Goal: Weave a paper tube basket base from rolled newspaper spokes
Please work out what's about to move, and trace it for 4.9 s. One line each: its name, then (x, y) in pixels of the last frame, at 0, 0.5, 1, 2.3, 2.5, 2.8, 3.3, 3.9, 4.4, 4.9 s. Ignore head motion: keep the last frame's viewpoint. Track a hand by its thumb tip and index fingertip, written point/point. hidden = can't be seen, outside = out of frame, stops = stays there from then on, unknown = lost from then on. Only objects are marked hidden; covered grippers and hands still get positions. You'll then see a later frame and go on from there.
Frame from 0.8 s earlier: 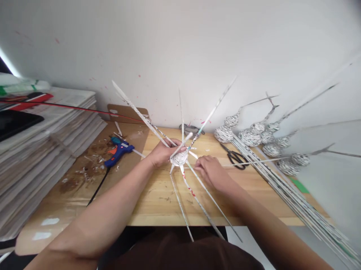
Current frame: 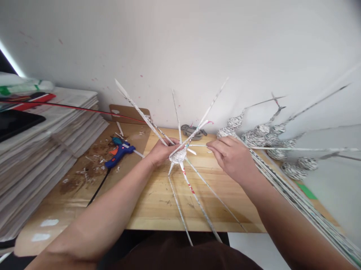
long rolled newspaper tube: (276, 149) (279, 147) (276, 148) (267, 153) (267, 154) (268, 154) (270, 154) (272, 152) (279, 131) (256, 119)
right hand: (211, 148)/(207, 147) (209, 148)/(205, 149) (203, 149)/(202, 150) (194, 150)/(193, 152) (194, 149)/(194, 151) (196, 150)/(195, 153) (192, 151)/(190, 153) (201, 158)/(198, 159) (193, 158)/(191, 156) (194, 146)/(195, 144)

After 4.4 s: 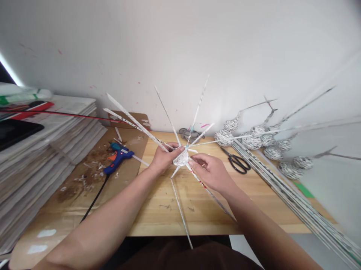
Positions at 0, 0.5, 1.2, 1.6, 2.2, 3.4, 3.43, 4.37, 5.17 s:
long rolled newspaper tube: (271, 133) (251, 122) (258, 126) (257, 98) (254, 109) (268, 160) (268, 160) (264, 91) (260, 93)
right hand: (191, 162)/(190, 159) (192, 150)/(193, 147) (188, 152)/(187, 152) (189, 150)/(189, 149) (200, 140)/(200, 137) (185, 145)/(186, 147) (185, 145)/(186, 146) unknown

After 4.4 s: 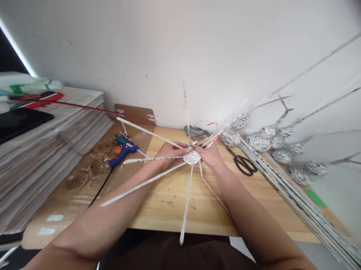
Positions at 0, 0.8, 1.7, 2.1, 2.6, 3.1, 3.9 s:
long rolled newspaper tube: (282, 88) (277, 90) (266, 104) (257, 87) (250, 105) (258, 107) (281, 135)

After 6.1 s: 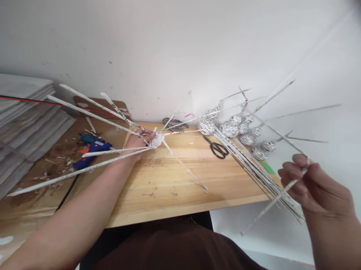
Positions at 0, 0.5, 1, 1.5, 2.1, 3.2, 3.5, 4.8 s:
woven paper basket base with spokes: (157, 140) (158, 140) (161, 144) (162, 146) (162, 147) (164, 145) (165, 146) (156, 139)
long rolled newspaper tube: (223, 110) (229, 107) (226, 114) (228, 114) (228, 114) (231, 114) (232, 117) hidden
bent rolled newspaper tube: (293, 146) (220, 139) (223, 132) (223, 127) (223, 128) (224, 132) (223, 131) (232, 150)
left hand: (159, 133)/(151, 134) (159, 133)/(153, 134) (162, 135)/(158, 135) (164, 137)/(160, 138) (164, 138)/(161, 139) (163, 135)/(162, 137) (164, 136)/(163, 138) (158, 129)/(152, 132)
right hand: (308, 161)/(296, 165) (231, 131)/(226, 132) (230, 124)/(225, 126) (228, 120)/(221, 121) (227, 120)/(219, 122) (184, 134)/(181, 134) (182, 134)/(179, 134) (195, 146)/(192, 147)

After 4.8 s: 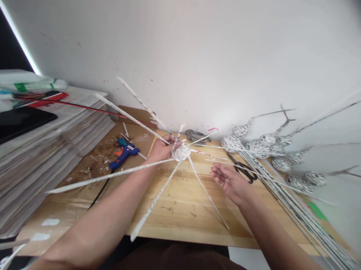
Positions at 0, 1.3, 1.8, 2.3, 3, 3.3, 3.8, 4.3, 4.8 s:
blue hot glue gun: (125, 153) (118, 151) (146, 143) (173, 135) (224, 173) (211, 180) (201, 198) (195, 208) (196, 215)
woven paper basket base with spokes: (182, 152) (178, 144) (168, 147) (147, 189) (141, 195) (142, 196) (141, 198) (142, 197) (142, 200)
bent rolled newspaper tube: (265, 178) (245, 173) stops
left hand: (185, 143)/(178, 144) (170, 131)/(167, 137) (170, 132)/(169, 135) (150, 166)/(149, 161) (144, 180)/(143, 177) (144, 181)/(143, 178) stops
right hand: (220, 165)/(216, 165) (176, 134)/(159, 142) unknown

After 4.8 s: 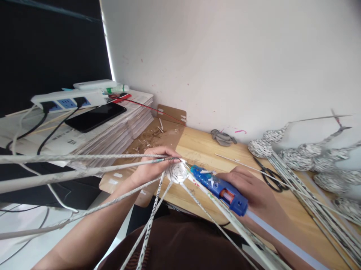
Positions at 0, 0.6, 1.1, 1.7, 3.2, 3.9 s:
blue hot glue gun: (219, 189) (218, 189) (216, 189) (222, 189) hidden (224, 179)

